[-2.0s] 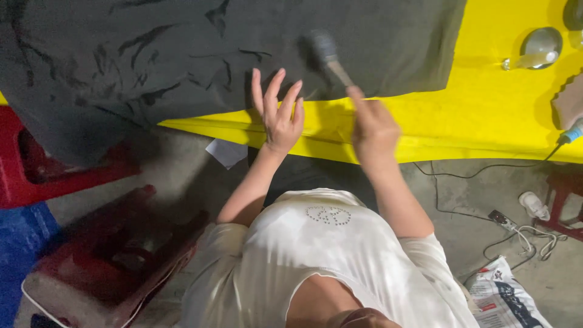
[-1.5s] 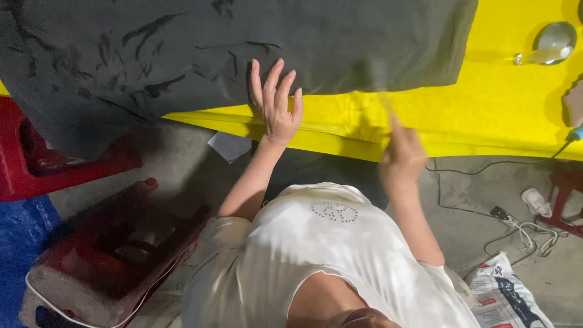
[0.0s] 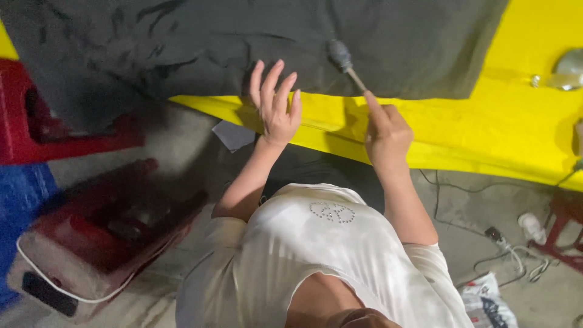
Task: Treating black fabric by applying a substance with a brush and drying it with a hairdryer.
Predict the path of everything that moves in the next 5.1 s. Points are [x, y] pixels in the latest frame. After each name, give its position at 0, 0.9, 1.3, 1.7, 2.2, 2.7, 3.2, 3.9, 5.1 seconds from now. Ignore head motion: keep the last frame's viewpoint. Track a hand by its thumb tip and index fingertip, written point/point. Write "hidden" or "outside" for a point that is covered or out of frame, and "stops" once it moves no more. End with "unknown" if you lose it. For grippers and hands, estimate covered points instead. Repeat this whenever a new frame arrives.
brush with gray cloth head: [348, 68] [377, 41] [364, 25] [415, 81] [502, 54] stops
small clear spray bottle: [558, 81] [558, 81] [558, 81] [558, 81] [558, 81] [558, 81] outside [457, 42] [386, 34]
left hand: [296, 90]/[296, 75] [275, 38]/[268, 19] outside [310, 22]/[307, 3] [320, 68]/[318, 57] [317, 74]/[319, 65] stops
right hand: [375, 111]/[365, 97] [396, 92]/[394, 72] [389, 78]/[384, 57] [425, 129]/[424, 109] [510, 100]/[534, 89] [556, 87]/outside outside [433, 51]/[471, 7] [381, 38]/[385, 26]

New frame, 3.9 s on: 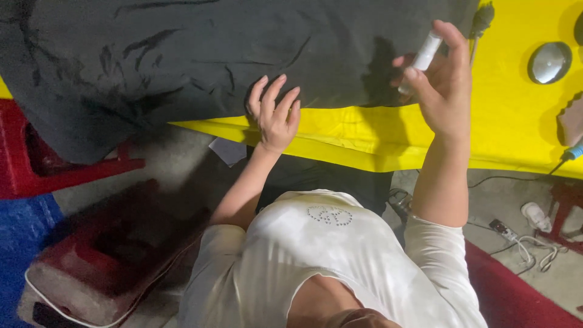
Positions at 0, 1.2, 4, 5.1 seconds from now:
small clear spray bottle: [422, 60] [355, 57] [528, 56] [528, 56]
blue hairdryer: [574, 152] [574, 152] [565, 77] [383, 76]
left hand: [299, 96]/[297, 88] [301, 97]/[301, 90] [301, 99]/[303, 92] [301, 104]/[307, 95]
right hand: [402, 69]/[430, 29] [353, 59]/[355, 49] outside/[556, 117] [395, 117]/[400, 119]

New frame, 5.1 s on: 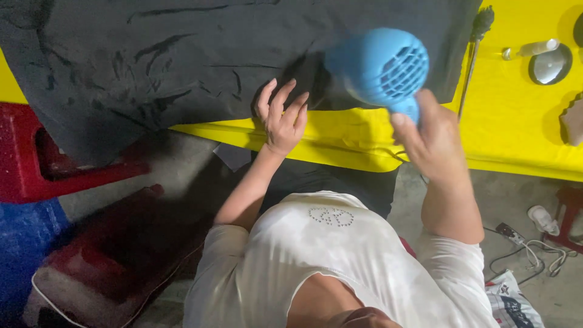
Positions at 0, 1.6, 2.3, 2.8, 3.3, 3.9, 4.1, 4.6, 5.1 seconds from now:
brush with gray cloth head: [473, 59] [473, 59] [473, 59] [475, 59] outside outside outside [471, 58] [345, 59]
blue hairdryer: [384, 71] hidden outside stops
left hand: [304, 102]/[310, 94] [314, 102]/[315, 98] [308, 102]/[309, 97] [306, 104]/[306, 99] [306, 105]/[307, 100] [309, 104]/[307, 100] [306, 105]/[306, 101] [299, 106]/[300, 102] [296, 108]/[300, 99]

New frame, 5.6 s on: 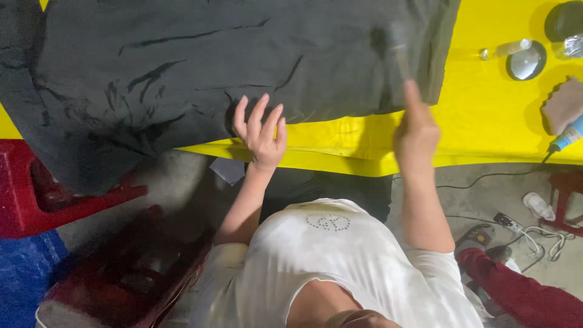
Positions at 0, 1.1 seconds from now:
brush with gray cloth head: [402, 55] [432, 41]
left hand: [281, 117]/[283, 106] [295, 111]/[295, 101]
right hand: [415, 109]/[412, 83] [431, 105]/[429, 75]

